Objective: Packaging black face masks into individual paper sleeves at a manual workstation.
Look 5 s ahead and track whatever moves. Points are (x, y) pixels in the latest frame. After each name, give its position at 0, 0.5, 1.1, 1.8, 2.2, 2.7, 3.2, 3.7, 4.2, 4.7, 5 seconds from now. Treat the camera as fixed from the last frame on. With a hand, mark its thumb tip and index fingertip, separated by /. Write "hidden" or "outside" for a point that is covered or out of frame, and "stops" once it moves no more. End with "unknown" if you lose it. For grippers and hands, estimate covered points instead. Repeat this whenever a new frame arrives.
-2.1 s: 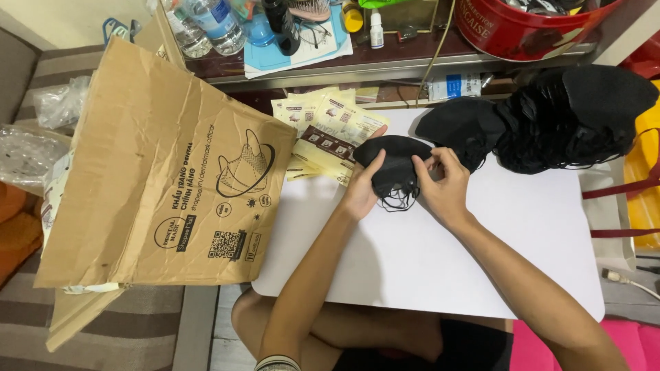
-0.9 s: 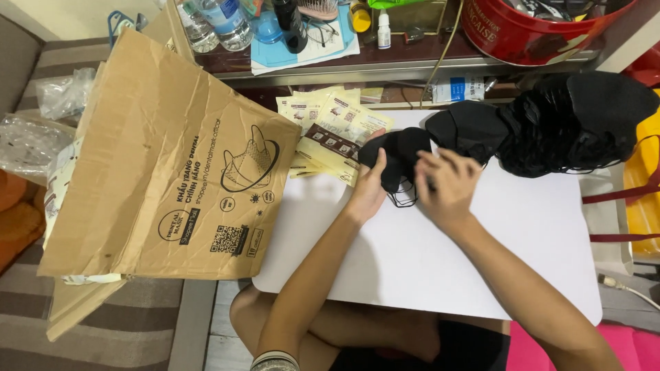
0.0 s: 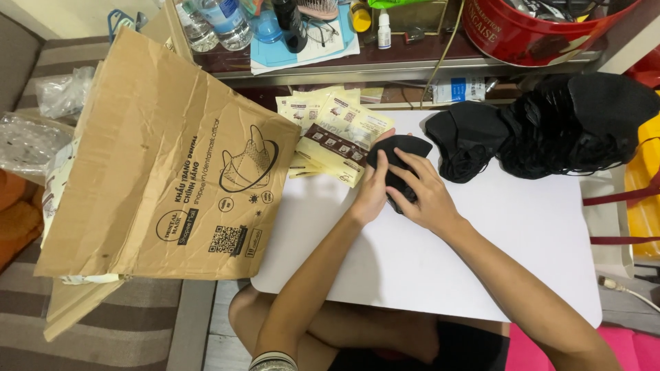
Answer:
black face mask: (477, 124) (477, 124) (477, 124) (477, 124) (473, 126) (399, 151) hidden hidden hidden hidden hidden
left hand: (375, 150)/(388, 131) (376, 141)/(391, 130) (394, 148)/(394, 131) (382, 148)/(377, 126) (383, 148)/(379, 127) (385, 155)/(379, 130) (371, 144)/(380, 128) stops
right hand: (385, 186)/(389, 168) (416, 158)/(426, 143) (422, 154)/(438, 136) (459, 140)/(469, 131) (469, 140)/(467, 137) (401, 174)/(397, 168) (385, 184)/(387, 160) (394, 186)/(391, 161) (441, 148)/(456, 134) (454, 143)/(455, 143) (458, 145)/(456, 141)

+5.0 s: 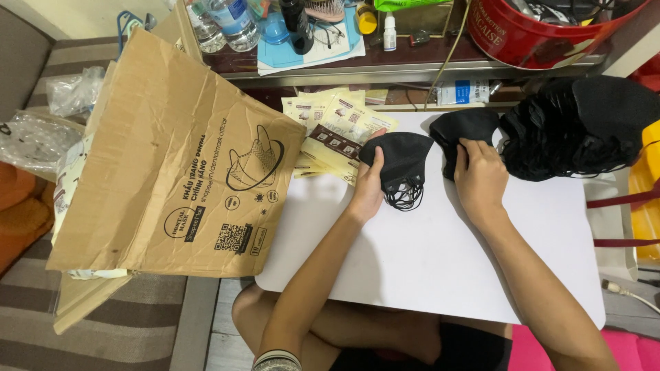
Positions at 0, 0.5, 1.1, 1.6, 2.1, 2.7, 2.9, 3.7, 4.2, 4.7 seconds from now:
black face mask: (464, 130) (460, 131) (408, 153) hidden hidden hidden hidden hidden hidden hidden
black face mask: hidden hidden (465, 129) (465, 129) (465, 129) (465, 129) (465, 129) (464, 129) (465, 129) (409, 150)
right hand: (463, 147)/(461, 143) (454, 150)/(458, 151) (401, 178)/(395, 165) (392, 190)/(390, 163) (449, 147)/(457, 131) (453, 152)/(463, 142) (456, 148)/(461, 146) (464, 146)/(464, 146) (474, 137)/(473, 131) (405, 178)/(403, 175)

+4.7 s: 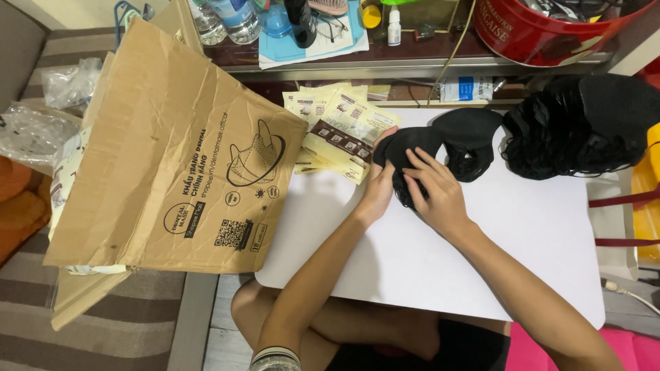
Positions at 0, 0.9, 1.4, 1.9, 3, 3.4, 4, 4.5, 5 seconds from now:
black face mask: (468, 130) (468, 130) (468, 130) (468, 130) (460, 135) (418, 148) hidden hidden hidden
right hand: (407, 175)/(405, 172) (406, 181)/(403, 167) (458, 142)/(469, 128) (448, 154)/(463, 144) (458, 148)/(457, 137) (402, 180)/(404, 180) (402, 181)/(405, 182) (424, 174)/(419, 160) (454, 150)/(464, 138)

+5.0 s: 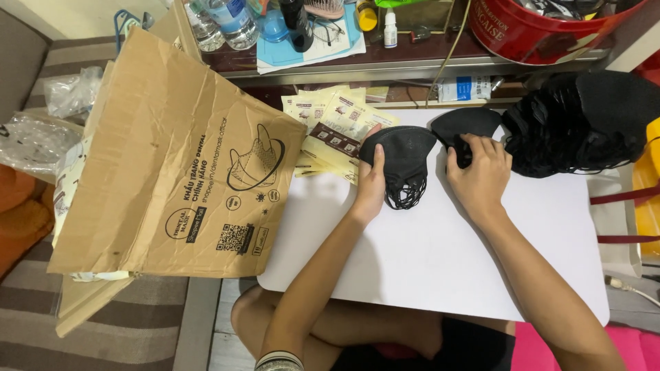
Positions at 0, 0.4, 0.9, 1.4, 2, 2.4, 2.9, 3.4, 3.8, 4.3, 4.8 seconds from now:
black face mask: (466, 126) (466, 127) (465, 129) (431, 148) (412, 147) hidden hidden hidden hidden hidden hidden
right hand: (452, 150)/(462, 138) (457, 148)/(457, 151) (467, 144)/(469, 146) (432, 160)/(433, 158) (401, 179)/(403, 181) (398, 186)/(399, 178) (448, 148)/(456, 135) (452, 153)/(457, 149) (461, 148)/(461, 150) (469, 137)/(469, 136) (495, 136)/(498, 128)

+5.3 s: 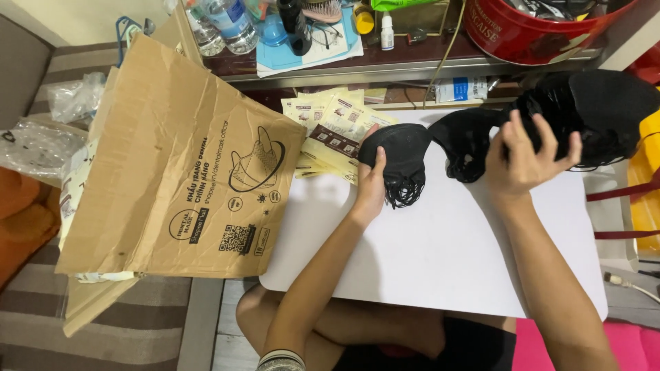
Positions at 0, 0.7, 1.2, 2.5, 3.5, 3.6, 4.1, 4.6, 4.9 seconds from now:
black face mask: (480, 131) (481, 127) (416, 145) hidden hidden hidden hidden hidden hidden
black face mask: hidden hidden (460, 131) (460, 131) (458, 132) (455, 136) (410, 149) hidden hidden
left hand: (383, 150)/(377, 128) (376, 144)/(368, 125) (386, 150)/(378, 127) (366, 145)/(357, 126) (371, 145)/(362, 127) (373, 146)/(365, 127) (386, 154)/(382, 131) (369, 146)/(378, 131) (387, 152)/(378, 126)
right hand: (510, 121)/(501, 125) (490, 127)/(492, 129) (396, 174)/(396, 174) (425, 159)/(446, 133) (462, 146)/(461, 129) (447, 157)/(445, 141) (399, 179)/(389, 167) (390, 190)/(389, 165) (388, 194)/(387, 169)

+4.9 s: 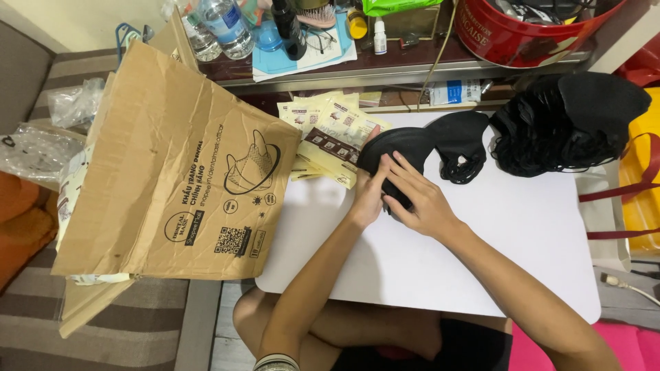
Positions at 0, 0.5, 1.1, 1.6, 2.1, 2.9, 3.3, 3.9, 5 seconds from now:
stack of black face masks: (395, 156) (406, 165) (410, 171) (408, 171) (409, 170) (407, 171) (410, 159) (387, 153) (390, 165)
black face mask: (458, 133) (458, 133) (458, 133) (458, 133) (458, 133) (458, 133) (458, 133) (458, 133) (407, 145)
left hand: (382, 153)/(373, 128) (391, 143)/(391, 134) (408, 176)/(405, 157) (400, 170)/(401, 158) (404, 170)/(402, 156) (401, 171)/(400, 160) (403, 166)/(401, 136) (375, 135)/(373, 142) (387, 141)/(385, 142)
right hand: (383, 194)/(381, 169) (409, 174)/(418, 156) (411, 179)/(416, 168) (407, 173)/(409, 162) (408, 177)/(416, 164) (407, 178)/(411, 164) (416, 160)/(420, 151) (437, 152)/(452, 131) (414, 168)/(408, 161)

